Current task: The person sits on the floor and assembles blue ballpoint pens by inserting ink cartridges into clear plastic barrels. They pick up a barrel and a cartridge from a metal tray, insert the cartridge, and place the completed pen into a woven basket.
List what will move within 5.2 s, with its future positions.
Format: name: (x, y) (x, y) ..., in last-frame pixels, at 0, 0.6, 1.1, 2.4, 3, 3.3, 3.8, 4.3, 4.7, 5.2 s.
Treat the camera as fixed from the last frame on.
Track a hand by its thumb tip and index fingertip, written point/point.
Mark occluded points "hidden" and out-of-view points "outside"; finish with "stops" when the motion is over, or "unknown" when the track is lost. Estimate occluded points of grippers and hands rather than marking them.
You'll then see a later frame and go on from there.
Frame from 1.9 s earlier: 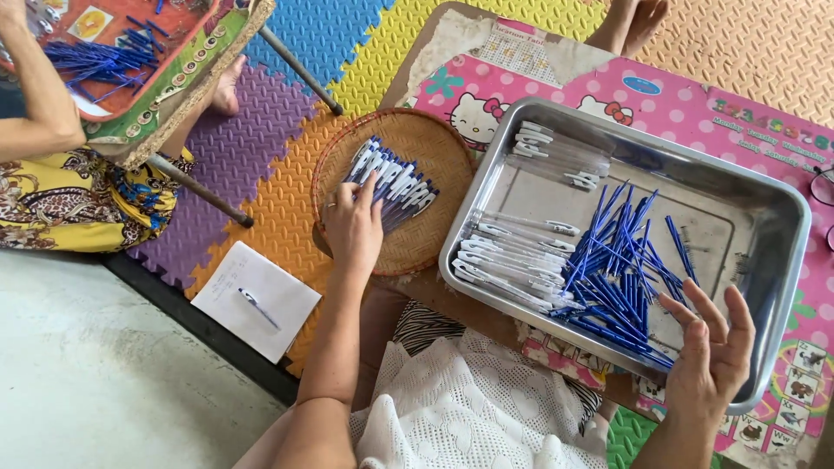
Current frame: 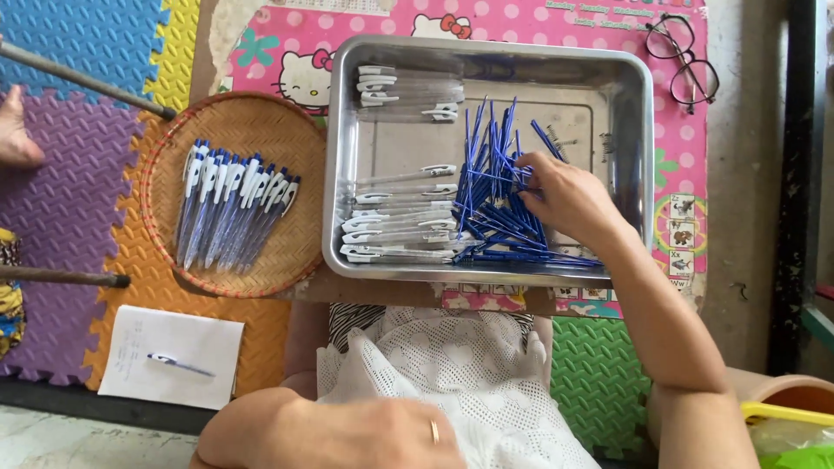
thin blue ink cartridge: (520, 167) (670, 229) (666, 234) (687, 240) (650, 266) (581, 301) (562, 297) (542, 284) (566, 271) (594, 261)
small metal spring: hidden hidden hidden (589, 212) (553, 261) (504, 290) (500, 290) hidden hidden hidden
right hand: (525, 197)/(523, 163) (649, 229)/(660, 225) (642, 231)/(652, 231) (686, 241)/(685, 232) (659, 274)/(647, 263) (586, 307)/(592, 298) (566, 300)/(564, 293) (546, 288)/(540, 280) (582, 274)/(575, 264) (600, 267)/(602, 258)

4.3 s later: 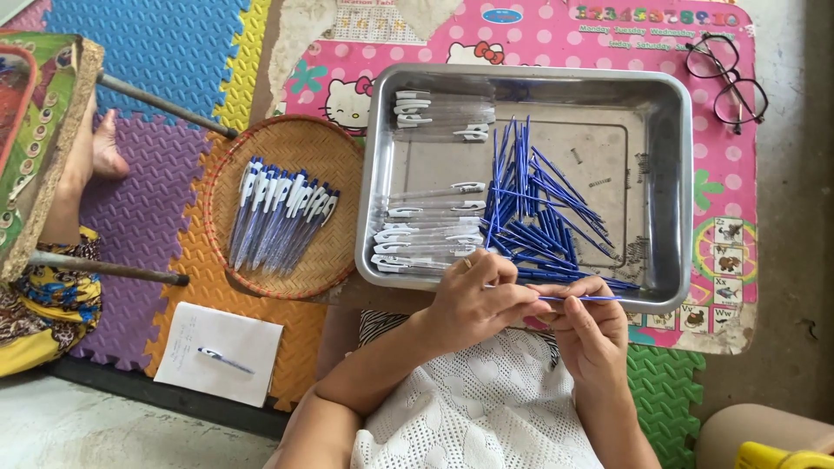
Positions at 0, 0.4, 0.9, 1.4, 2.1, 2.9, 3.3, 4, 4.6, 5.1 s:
thin blue ink cartridge: (571, 298) (600, 289) (627, 278) (620, 282) hidden hidden hidden hidden hidden hidden
clear pen barrel with white clip: hidden hidden (473, 220) (487, 242) (458, 277) (440, 266) (440, 265) (439, 265) (485, 244) (521, 279)
blue pen plunger: hidden hidden hidden hidden hidden hidden (565, 238) (569, 230) (553, 287) (586, 288)
left hand: (543, 307)/(537, 296) (438, 199)/(451, 188) (456, 219)/(476, 209) (463, 241)/(494, 234) (441, 305)/(456, 290) (436, 290)/(448, 270) (435, 289)/(447, 270) (437, 288)/(447, 267) (498, 285)/(505, 255) (510, 316)/(520, 287)
right hand: (576, 303)/(570, 295) (617, 292)/(610, 282) (633, 283)/(635, 275) (625, 285)/(626, 281) (478, 282)/(476, 250) (583, 227)/(579, 208) (564, 247)/(562, 219) (580, 256)/(579, 230) (550, 297)/(558, 283) (618, 282)/(622, 272)

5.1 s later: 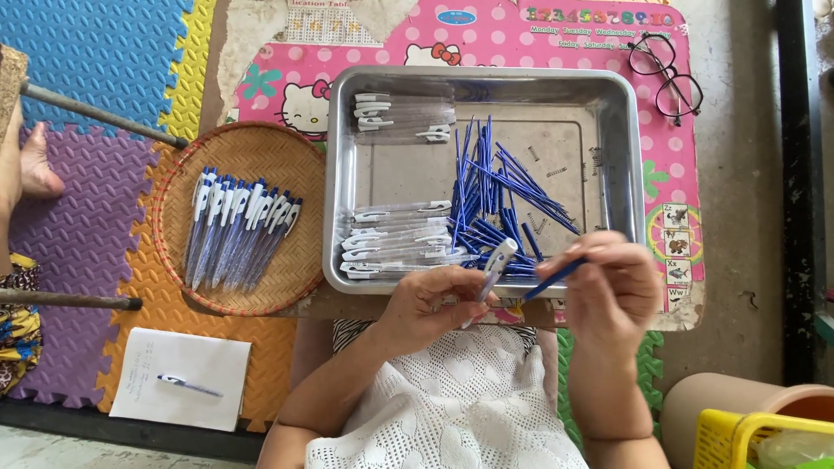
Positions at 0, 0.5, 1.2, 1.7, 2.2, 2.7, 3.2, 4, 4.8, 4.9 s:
clear pen barrel with white clip: (493, 274) (504, 297) (503, 324) (520, 314) (520, 303) (519, 304) (510, 304) (492, 271) (477, 265) (405, 252)
blue pen plunger: (555, 278) (579, 265) (566, 325) (569, 270) (563, 250) (557, 250) (551, 250) (542, 249) (515, 241) hidden
left hand: (485, 312)/(493, 281) (483, 323)/(495, 296) (496, 339)/(509, 316) (498, 350)/(514, 312) (512, 349)/(524, 308) (513, 349)/(522, 309) (508, 342)/(516, 306) (483, 285)/(483, 267) (460, 280)/(465, 260) (405, 261)/(412, 242)
right hand: (585, 270)/(588, 260) (612, 260)/(627, 252) (615, 344)/(600, 333) (579, 266)/(583, 258) (572, 252)/(563, 241) (561, 253)/(554, 242) (567, 256)/(541, 244) (562, 241)/(490, 247) (477, 275)/(484, 222) (494, 264)/(510, 200)

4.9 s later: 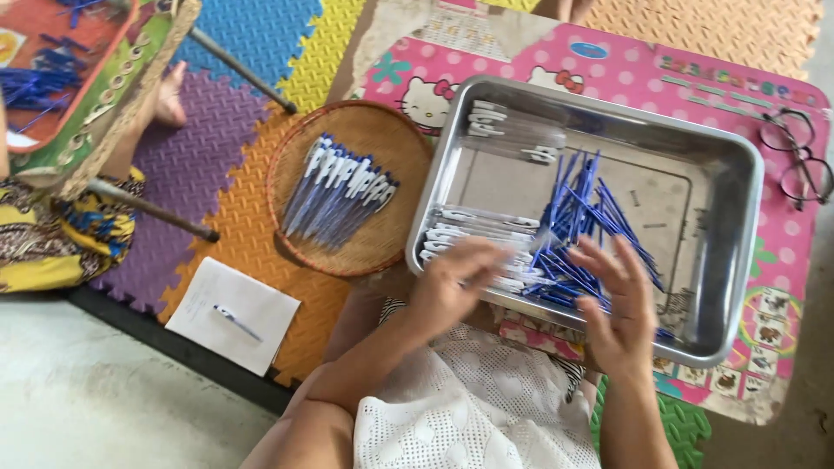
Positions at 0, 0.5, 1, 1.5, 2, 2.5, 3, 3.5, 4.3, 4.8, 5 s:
clear pen barrel with white clip: (495, 261) (309, 179) hidden hidden hidden hidden hidden hidden hidden hidden hidden
thin blue ink cartridge: hidden hidden hidden (564, 189) (643, 297) (714, 326) (648, 322) (616, 317) (623, 310) (646, 313) (647, 313)
left hand: (490, 269)/(506, 252) (314, 197)/(313, 187) (471, 207)/(480, 200) (556, 204)/(545, 202) (614, 282)/(625, 279) (623, 198)/(624, 203) (555, 291)/(563, 282) (543, 295)/(548, 289) (516, 255)/(526, 231) (492, 272)/(496, 257) (487, 277)/(488, 266)
right hand: (583, 296)/(620, 239) (647, 286)/(664, 254) (659, 292)/(660, 273) (649, 293)/(643, 279) (676, 307)/(658, 296) (747, 353)/(750, 332) (706, 351)/(691, 335) (655, 336)/(640, 328) (653, 319)/(645, 301) (679, 328)/(673, 308) (679, 328)/(673, 308)

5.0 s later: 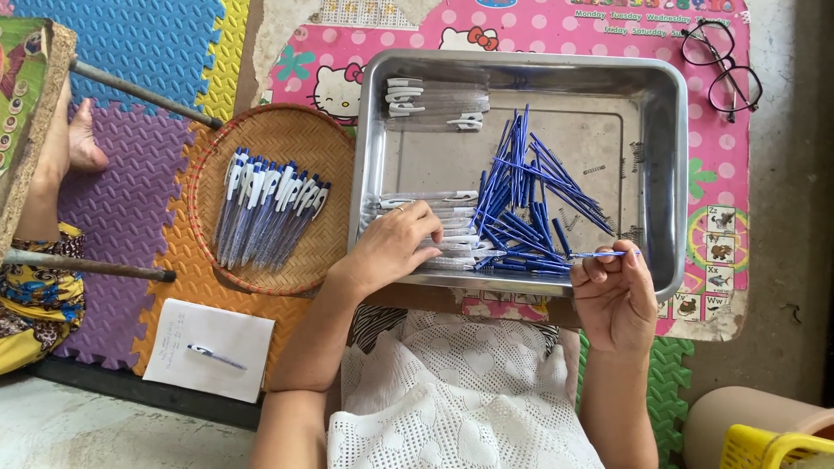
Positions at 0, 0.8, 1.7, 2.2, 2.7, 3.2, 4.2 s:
thin blue ink cartridge: (598, 254) (584, 268) (524, 310) hidden hidden hidden hidden
clear pen barrel with white clip: (424, 238) (433, 222) (498, 309) (447, 259) (446, 255) (465, 252) (509, 314)
blue pen plunger: (562, 238) (562, 238) (562, 238) (562, 238) (561, 238) (592, 245) (578, 267)
left hand: (436, 254)/(433, 244) (396, 209)/(391, 197) (474, 313)/(489, 307) (449, 288)/(465, 275) (448, 282)/(465, 269) (448, 276)/(473, 259) (476, 335)/(508, 317)
right hand: (630, 262)/(620, 244) (619, 280)/(608, 267) (529, 316)/(531, 301) (604, 229)/(598, 221) (567, 247)/(562, 221) (615, 249)/(600, 235) (577, 276)/(557, 252)

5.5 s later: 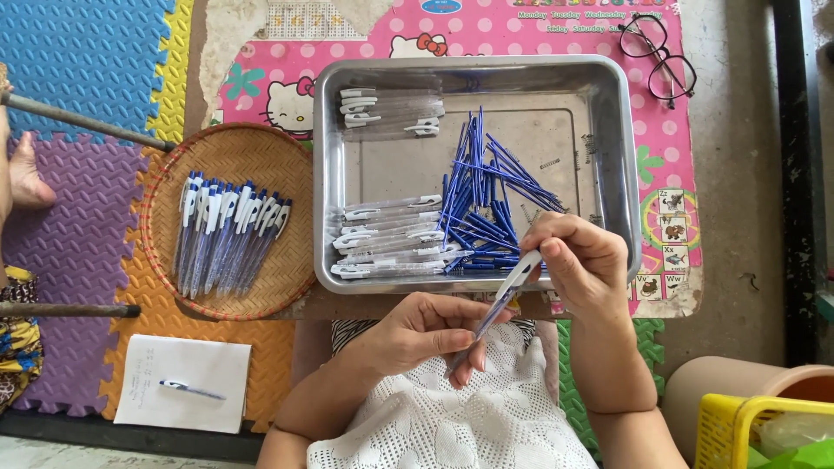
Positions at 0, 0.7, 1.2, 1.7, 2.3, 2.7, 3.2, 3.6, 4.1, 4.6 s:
clear pen barrel with white clip: (495, 310) (500, 307) (496, 272) (487, 271) (483, 271) (349, 260) (188, 224) hidden hidden hidden
blue pen plunger: (541, 249) (546, 245) (522, 225) (526, 249) (517, 248) hidden hidden hidden hidden hidden
thin blue ink cartridge: hidden hidden hidden hidden hidden hidden hidden hidden (462, 140) (577, 226)
left hand: (467, 338)/(507, 317) (468, 341)/(509, 315) (475, 319)/(494, 284) (452, 291)/(471, 266) (448, 295)/(467, 276) (361, 265)/(367, 254) (187, 243)/(178, 232) (321, 196)/(322, 181) (448, 155)/(452, 165) (545, 201)/(536, 196)
right hand: (547, 244)/(527, 245) (577, 254)/(548, 232) (487, 286)/(519, 207) (550, 245)/(473, 266) (472, 287)/(470, 257) (488, 261)/(497, 200) (526, 240)/(532, 197) (565, 233)/(563, 211) (546, 238)/(540, 224) (571, 227)/(567, 215)

